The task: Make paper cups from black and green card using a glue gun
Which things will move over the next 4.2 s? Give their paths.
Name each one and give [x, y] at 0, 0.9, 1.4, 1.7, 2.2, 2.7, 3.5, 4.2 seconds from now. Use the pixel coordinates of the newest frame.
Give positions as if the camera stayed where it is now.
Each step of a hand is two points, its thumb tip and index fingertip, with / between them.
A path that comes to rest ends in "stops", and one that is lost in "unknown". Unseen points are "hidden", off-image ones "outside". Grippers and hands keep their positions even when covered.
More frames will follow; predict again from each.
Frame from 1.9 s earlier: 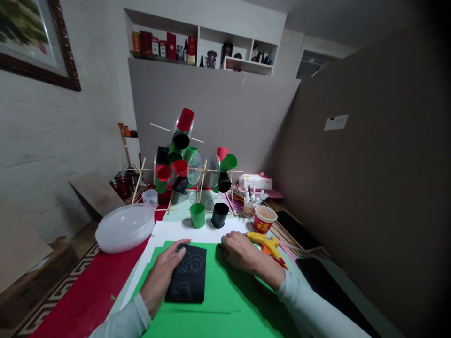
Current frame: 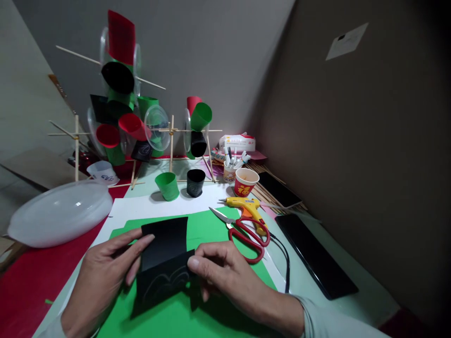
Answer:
black card with white drawings: [163, 263] [175, 258] [172, 257] [178, 249] [181, 244] [178, 247] [180, 249] [180, 252]
left hand: [156, 238]/[150, 235] [168, 250]/[165, 239] [164, 252]/[156, 233] unknown
right hand: [182, 261]/[198, 279] [192, 260]/[198, 270] [182, 260]/[193, 258] [189, 244]/[199, 251] [192, 242]/[197, 251] [192, 242]/[199, 254] [189, 245]/[200, 255] [188, 245]/[198, 255]

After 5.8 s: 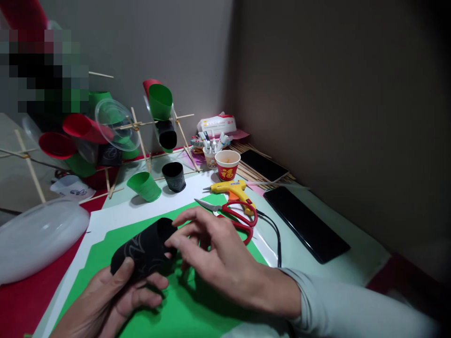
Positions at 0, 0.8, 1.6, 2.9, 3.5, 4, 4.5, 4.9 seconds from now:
black card with white drawings: [144, 251] [140, 250] [141, 261] [163, 238] [165, 231] [157, 241] [155, 247] [156, 248]
left hand: [136, 257]/[153, 254] [144, 260]/[147, 288] [143, 289]/[162, 279] [149, 275]/[155, 241] [163, 257]/[164, 245] [151, 255]/[143, 250] [151, 261]/[146, 247] [144, 260]/[139, 249]
right hand: [166, 238]/[170, 230] [176, 246]/[174, 242] [141, 301]/[145, 281] [166, 249]/[166, 254] [174, 227]/[179, 231] [170, 236]/[179, 238] [166, 243]/[172, 234] [169, 242]/[174, 238]

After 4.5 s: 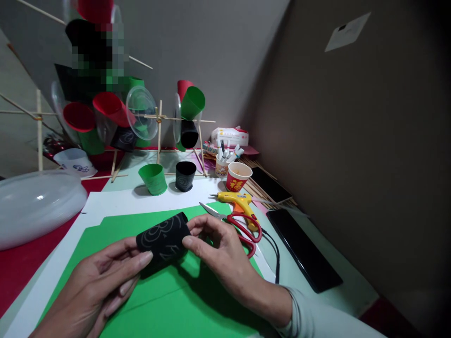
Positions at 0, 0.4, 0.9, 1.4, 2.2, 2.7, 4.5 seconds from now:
black card with white drawings: [163, 243] [164, 245] [166, 244] [171, 242] [172, 239] [184, 226] hidden
left hand: [156, 257]/[147, 241] [152, 255]/[140, 242] [157, 261]/[146, 242] [149, 255]/[148, 244] [160, 253]/[150, 253] [172, 254]/[157, 220] unknown
right hand: [181, 241]/[185, 233] [184, 241]/[187, 238] [182, 235]/[190, 239] [185, 232]/[194, 239] [186, 243]/[186, 250] [192, 240]/[192, 249] [204, 213]/[203, 209]

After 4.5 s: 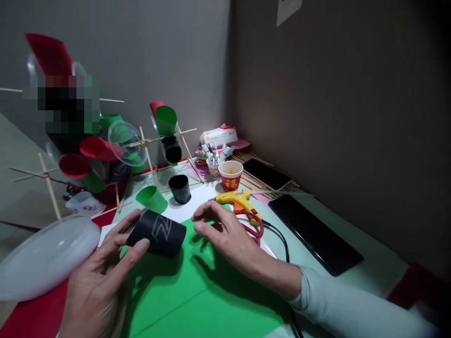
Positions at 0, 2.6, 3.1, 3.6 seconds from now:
black card with white drawings: hidden [160, 255] [160, 265] [166, 261]
right hand: [193, 224]/[194, 220] [173, 265]/[183, 258] [165, 258]/[184, 254] [242, 191]/[244, 198]

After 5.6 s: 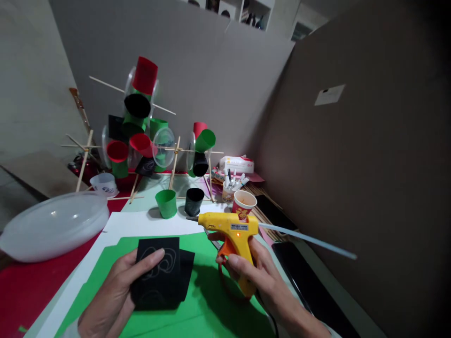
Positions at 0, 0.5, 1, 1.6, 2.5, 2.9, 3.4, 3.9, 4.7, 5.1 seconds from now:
yellow hot glue gun: [234, 234] [231, 249] [229, 251] [227, 252] [225, 252] [225, 253] [224, 255] [224, 256] stops
right hand: [226, 253]/[218, 239] [229, 251]/[212, 281] [226, 255]/[220, 286] [225, 255]/[218, 285] [219, 254]/[222, 292] [219, 257]/[226, 297] [219, 258]/[226, 299] stops

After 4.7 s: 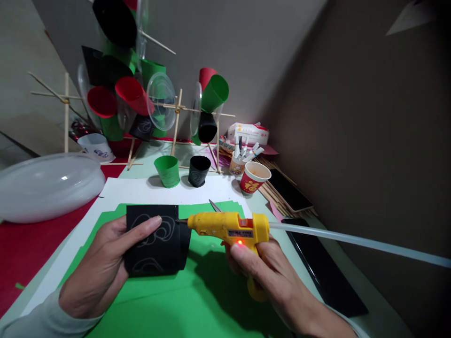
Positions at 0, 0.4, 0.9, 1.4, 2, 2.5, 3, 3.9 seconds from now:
black card with white drawings: [156, 240] [156, 240] [152, 238] [154, 241] [159, 245] [163, 243] [175, 242] [178, 247]
yellow hot glue gun: [235, 233] [234, 235] [229, 233] [249, 204] [248, 204] [248, 210] stops
left hand: [168, 221]/[166, 213] [166, 221]/[164, 213] [160, 215]/[161, 207] [164, 226]/[163, 210] [171, 226]/[169, 219] [162, 230]/[167, 211] [177, 240]/[179, 222] [178, 256]/[161, 249]
right hand: [227, 236]/[238, 276] [228, 238]/[238, 275] [224, 236]/[229, 273] [240, 213]/[236, 218] [247, 194]/[248, 215] [183, 238]/[197, 234] [190, 228]/[202, 219] [198, 233]/[206, 226]

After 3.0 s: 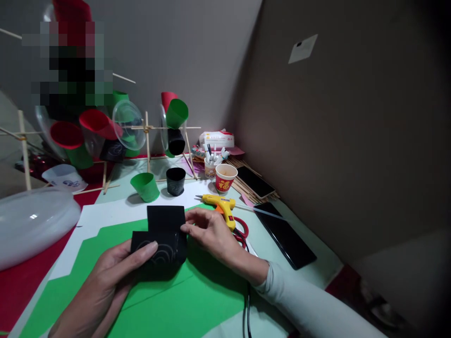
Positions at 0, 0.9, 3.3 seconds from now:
left hand: [161, 242]/[162, 230] [164, 255]/[149, 256] [149, 256]/[141, 248]
right hand: [172, 231]/[183, 222] [177, 232]/[185, 226] [172, 242]/[182, 231]

